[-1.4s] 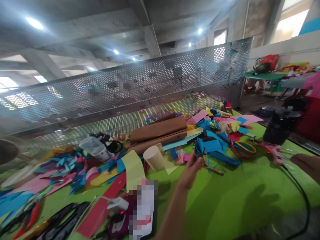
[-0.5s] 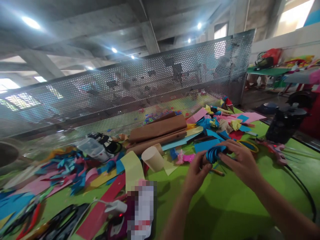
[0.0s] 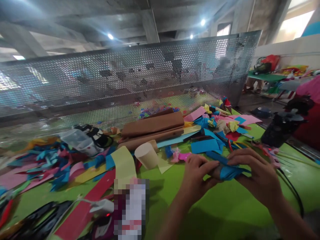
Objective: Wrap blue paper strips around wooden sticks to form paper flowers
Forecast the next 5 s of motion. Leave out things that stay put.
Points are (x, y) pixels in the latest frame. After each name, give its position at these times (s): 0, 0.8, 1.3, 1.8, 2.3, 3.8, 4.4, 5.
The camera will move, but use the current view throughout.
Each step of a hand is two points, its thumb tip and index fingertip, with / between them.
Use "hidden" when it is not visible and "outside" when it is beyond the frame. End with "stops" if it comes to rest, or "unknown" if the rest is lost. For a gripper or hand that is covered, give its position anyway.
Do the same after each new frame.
blue paper flower in brown cone: (224, 172) (221, 165) (215, 159) (216, 160) (224, 176) (217, 170) (201, 151) (203, 150)
left hand: (221, 178)/(218, 164) (219, 177)/(216, 162) (215, 169)/(212, 161) (215, 170)/(212, 161) (211, 169)/(213, 164) (208, 167)/(209, 165) (207, 160)/(207, 152) (207, 160)/(204, 157)
right hand: (232, 168)/(229, 165) (226, 161)/(219, 157) (223, 158)/(217, 152) (224, 159)/(217, 154) (226, 172)/(220, 169) (219, 166)/(213, 161) (206, 150)/(204, 146) (208, 150)/(208, 152)

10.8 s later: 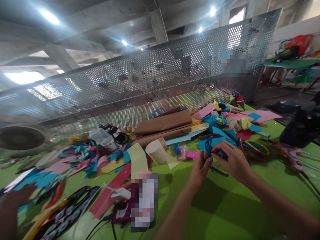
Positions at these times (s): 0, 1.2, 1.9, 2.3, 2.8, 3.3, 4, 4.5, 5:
blue paper flower in brown cone: (208, 148) (208, 148) (208, 149) (202, 145) (198, 145) (199, 145) (198, 146) (197, 144) (202, 147)
left hand: (212, 158)/(210, 158) (211, 158)/(207, 159) (212, 158)/(211, 155) (203, 152)/(207, 156) (203, 152)/(204, 149) (202, 151)/(205, 153) (202, 150)/(205, 152) (204, 151)/(202, 152) (208, 154)/(202, 153)
right hand: (214, 153)/(214, 154) (213, 153)/(213, 155) (214, 153)/(213, 155) (216, 150)/(214, 145) (206, 157)/(207, 155) (205, 160)/(206, 160) (205, 162)/(205, 159) (204, 161)/(205, 158) (202, 162)/(201, 156)

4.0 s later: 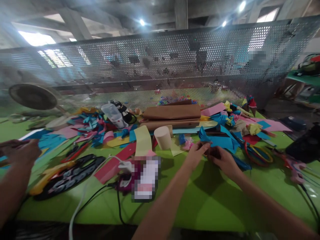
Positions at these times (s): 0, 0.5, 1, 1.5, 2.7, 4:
blue paper flower in brown cone: (205, 139) (205, 138) (206, 142) (204, 139) (203, 137) (198, 167)
left hand: (210, 144)/(211, 146) (211, 146)/(208, 146) (215, 148)/(208, 147) (212, 145)/(211, 143) (208, 142)/(210, 141) (195, 178)/(188, 167)
right hand: (209, 156)/(209, 154) (208, 155)/(209, 153) (207, 155)/(205, 150) (206, 155)/(206, 155) (209, 154)/(211, 158) (231, 143)/(231, 157)

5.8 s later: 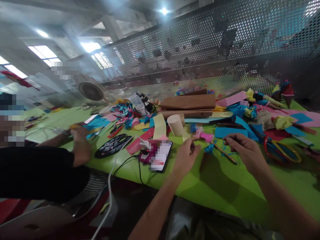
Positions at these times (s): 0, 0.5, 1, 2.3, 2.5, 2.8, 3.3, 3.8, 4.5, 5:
small bright pink paper piece: (206, 137) (208, 137) (209, 137) (212, 130) (212, 130) (214, 131) (212, 131) (211, 129) (217, 131) (214, 132)
left hand: (201, 145)/(200, 140) (222, 126)/(224, 116) (204, 139)/(210, 134) (208, 128)/(205, 122) (208, 129)/(205, 121) (211, 132)/(208, 121) (208, 128)/(206, 121) (214, 134)/(210, 129) (215, 136)/(212, 134) (211, 135)/(212, 132)
right hand: (227, 139)/(224, 140) (235, 140)/(217, 144) (242, 132)/(234, 137) (216, 129)/(217, 127) (216, 129)/(219, 129) (220, 128)/(223, 128) (214, 130)/(218, 131) (211, 135)/(215, 135) (217, 129)/(218, 130) (218, 129)/(216, 128)

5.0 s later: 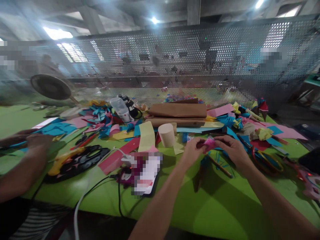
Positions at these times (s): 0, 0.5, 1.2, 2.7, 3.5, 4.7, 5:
small bright pink paper piece: (210, 143) (210, 142) (212, 142) (197, 137) (208, 142) stops
left hand: (207, 147)/(207, 143) (208, 143)/(203, 141) (213, 152)/(214, 134) (206, 144)/(204, 135) (209, 145)/(206, 146) (211, 148)/(210, 146) (211, 147)/(208, 146)
right hand: (215, 142)/(213, 140) (214, 142)/(216, 144) (216, 142)/(217, 144) (184, 156)/(181, 153) (213, 141)/(212, 141) stops

